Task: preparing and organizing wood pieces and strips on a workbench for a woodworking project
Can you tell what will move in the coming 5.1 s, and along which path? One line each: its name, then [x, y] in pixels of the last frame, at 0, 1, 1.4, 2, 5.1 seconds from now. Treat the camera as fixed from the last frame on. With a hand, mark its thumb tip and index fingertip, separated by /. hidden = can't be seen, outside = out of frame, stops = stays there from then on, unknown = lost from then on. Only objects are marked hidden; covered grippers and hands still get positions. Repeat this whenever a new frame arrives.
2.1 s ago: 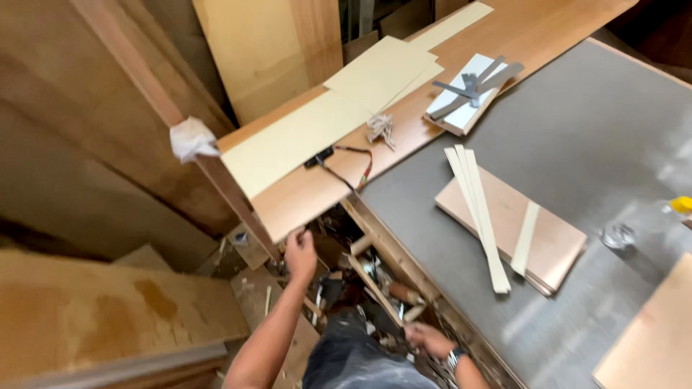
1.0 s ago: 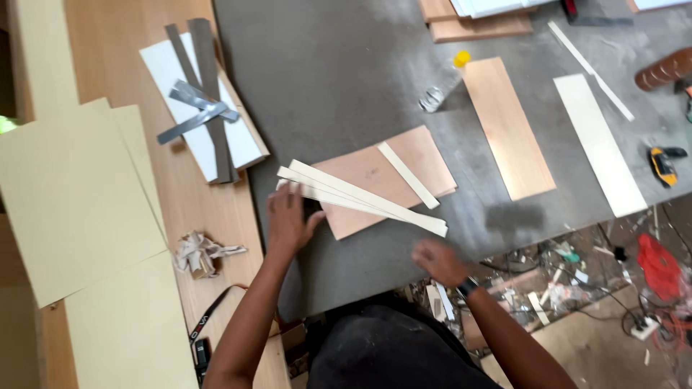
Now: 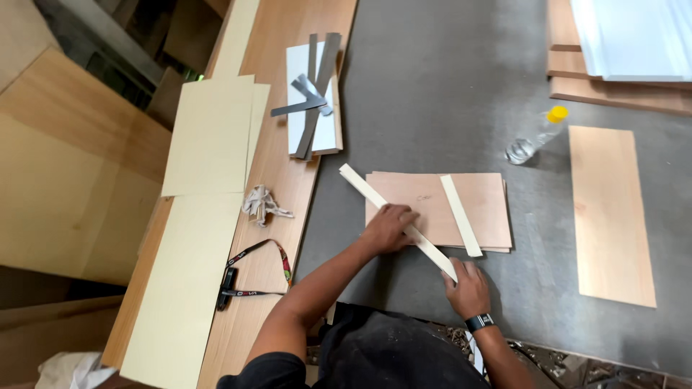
left hand: [411, 239]/[416, 216] [446, 313]/[453, 301] [543, 349]/[542, 334] [641, 376]/[641, 359] unknown
right hand: [444, 275]/[451, 261] [670, 378]/[658, 383] outside outside outside

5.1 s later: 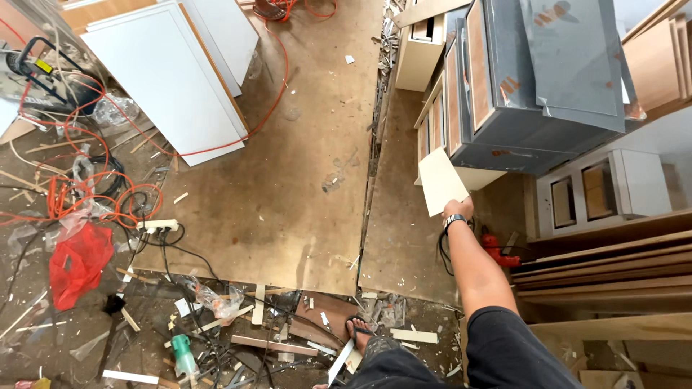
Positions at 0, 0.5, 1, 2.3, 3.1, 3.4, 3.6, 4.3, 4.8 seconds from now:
wide cream laminate sheet: [441, 182] [405, 230] [319, 335] outside outside outside outside outside outside
right hand: [454, 201]/[465, 191] [413, 234]/[413, 229] [354, 257]/[364, 271] outside outside outside outside outside outside

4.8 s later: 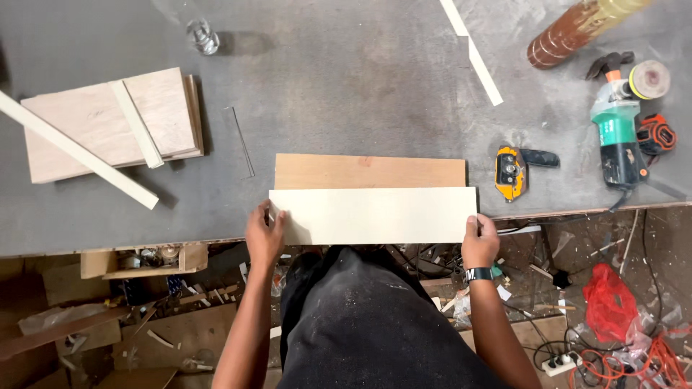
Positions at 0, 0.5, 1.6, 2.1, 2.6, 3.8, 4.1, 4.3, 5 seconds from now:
wide cream laminate sheet: [373, 216] [374, 219] [375, 216] [354, 186] [377, 220] [373, 213] stops
left hand: [281, 211]/[268, 203] [280, 214]/[274, 215] [279, 233]/[273, 233] [259, 207]/[253, 207] [278, 241]/[273, 242] [288, 230]/[285, 234] [286, 232]/[279, 241] [285, 232]/[281, 242] [283, 235]/[274, 239]
right hand: [472, 218]/[477, 215] [467, 218]/[473, 212] [464, 205]/[478, 201] [448, 179]/[458, 174] [463, 222]/[484, 219] [462, 220]/[465, 224] [460, 218]/[462, 219] stops

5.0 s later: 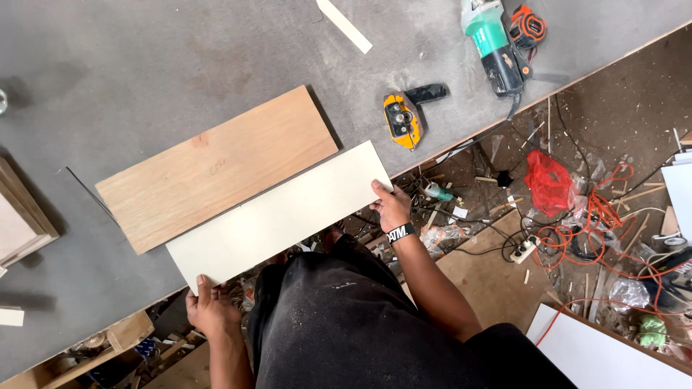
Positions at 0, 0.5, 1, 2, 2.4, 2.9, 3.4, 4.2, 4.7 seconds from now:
right hand: [373, 183]/[375, 185] [372, 186]/[377, 188] [376, 181]/[386, 182] [373, 185]/[392, 182] [372, 185]/[378, 183] [373, 186]/[378, 184] [379, 187]/[384, 184] [378, 186]/[384, 185] [368, 184]/[374, 188]

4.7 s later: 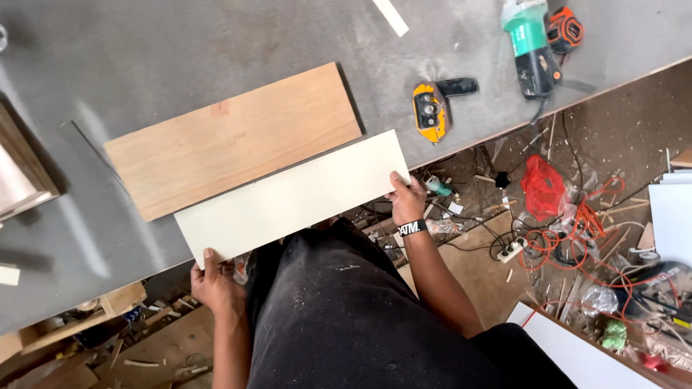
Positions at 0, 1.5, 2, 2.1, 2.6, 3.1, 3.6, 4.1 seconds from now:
wide cream laminate sheet: [292, 199] [299, 196] [299, 199] [300, 199] [302, 199] [307, 201] [307, 191] [301, 190]
yellow and black laminate cutter: [431, 109] [424, 114] [456, 169] [448, 170] [418, 171] [350, 197] [330, 201] [219, 246]
left hand: [207, 250]/[206, 256] [306, 193]/[334, 175] [305, 192]/[335, 174] [304, 193]/[333, 175] [307, 190]/[337, 171] [310, 189]/[330, 172] [210, 250]/[199, 232] [189, 279]/[159, 270]
right hand: [390, 172]/[395, 176] [426, 107]/[434, 106] [453, 175]/[445, 165] [452, 171]/[437, 166] [415, 171]/[412, 169] [351, 201]/[348, 192] [326, 207]/[328, 199] [218, 251]/[226, 239]

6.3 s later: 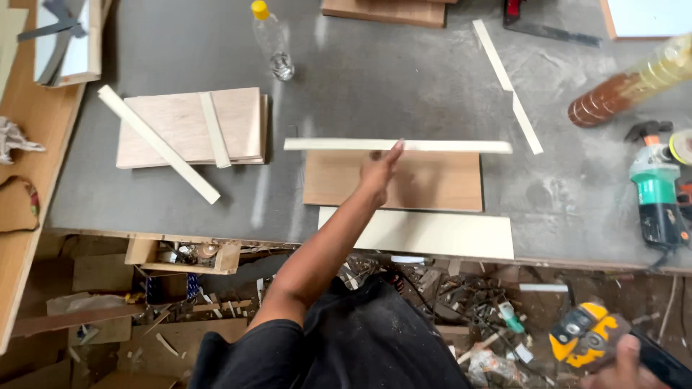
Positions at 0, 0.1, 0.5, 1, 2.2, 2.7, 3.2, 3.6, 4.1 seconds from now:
yellow and black laminate cutter: [589, 337] [571, 345] [529, 275] [537, 190] stops
left hand: [398, 147]/[388, 160] [399, 189]/[397, 197] [339, 245]/[332, 258] [329, 236]/[310, 237] [325, 242]/[323, 250] stops
right hand: [603, 330]/[606, 347] [610, 335]/[593, 349] [545, 255]/[545, 265] [526, 218]/[530, 223] [493, 253]/[498, 257] [498, 250]/[506, 260] [499, 258]/[502, 262] stops

